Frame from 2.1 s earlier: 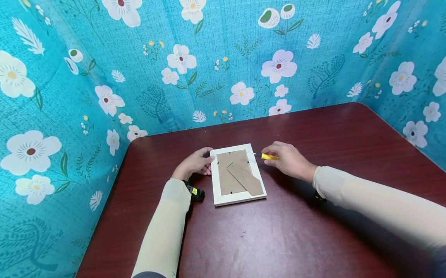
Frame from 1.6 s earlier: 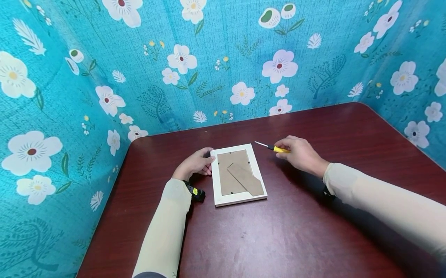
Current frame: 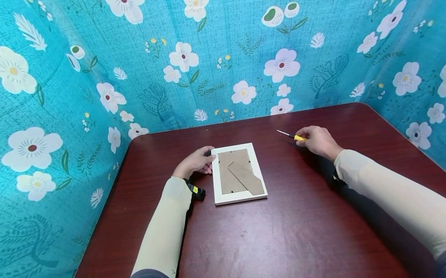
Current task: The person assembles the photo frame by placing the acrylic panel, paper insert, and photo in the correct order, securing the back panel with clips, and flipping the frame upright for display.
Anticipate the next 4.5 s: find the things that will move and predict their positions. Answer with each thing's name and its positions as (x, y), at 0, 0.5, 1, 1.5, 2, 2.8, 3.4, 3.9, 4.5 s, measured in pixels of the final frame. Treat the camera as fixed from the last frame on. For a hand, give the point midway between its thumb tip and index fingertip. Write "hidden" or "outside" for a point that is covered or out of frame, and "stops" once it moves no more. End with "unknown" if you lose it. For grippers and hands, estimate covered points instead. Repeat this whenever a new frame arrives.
yellow-handled screwdriver: (295, 137) (297, 133) (298, 133) (299, 132) (299, 132) (300, 132) (301, 132) (301, 133) (305, 135)
right hand: (301, 140) (303, 136) (307, 134) (308, 133) (307, 133) (308, 134) (310, 134) (308, 133) (300, 135)

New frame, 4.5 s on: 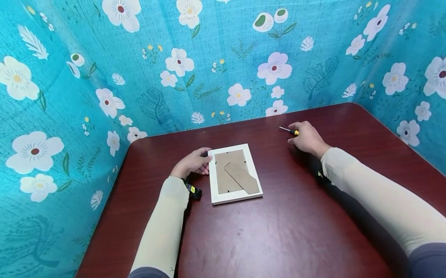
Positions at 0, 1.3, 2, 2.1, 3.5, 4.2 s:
left hand: (216, 154) (210, 164) (215, 169) (216, 169) (218, 166) (219, 165)
right hand: (293, 135) (267, 152) (258, 158) (257, 158) (254, 160) (252, 156)

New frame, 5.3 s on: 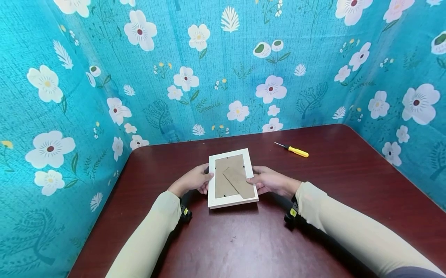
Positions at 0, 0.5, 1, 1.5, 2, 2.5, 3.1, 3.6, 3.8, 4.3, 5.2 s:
white photo frame: (232, 178) (234, 175) (234, 172) (235, 170) (233, 155) (232, 145) (235, 141) (235, 139) stops
left hand: (218, 171) (220, 170) (218, 164) (218, 159) (218, 151) (223, 147) (234, 142) (242, 141) (242, 141) (244, 139) (246, 140)
right hand: (250, 175) (250, 173) (251, 170) (252, 167) (248, 160) (243, 155) (242, 159) (242, 161) (242, 161) (241, 160) (238, 159)

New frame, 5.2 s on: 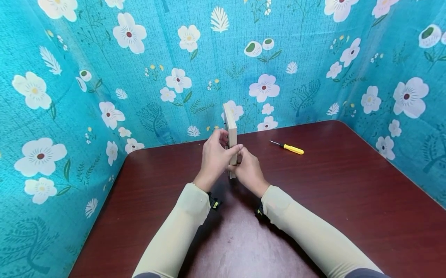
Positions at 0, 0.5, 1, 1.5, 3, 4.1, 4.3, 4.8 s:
white photo frame: (231, 138) (228, 142) (224, 146) (222, 151) (223, 159) stops
left hand: (238, 140) (236, 143) (231, 143) (224, 139) (207, 141) stops
right hand: (232, 159) (228, 160) (227, 166) (234, 163) (255, 145) (249, 153) (248, 155) (249, 158)

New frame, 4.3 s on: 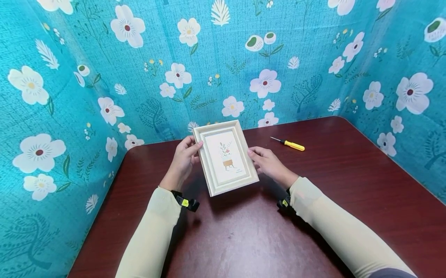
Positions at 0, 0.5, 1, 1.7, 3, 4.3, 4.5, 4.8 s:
white photo frame: (226, 158) (227, 157) (229, 155) (228, 146) (225, 150) (225, 145) stops
left hand: (205, 139) (206, 139) (208, 138) (211, 144) (208, 139) (205, 129) stops

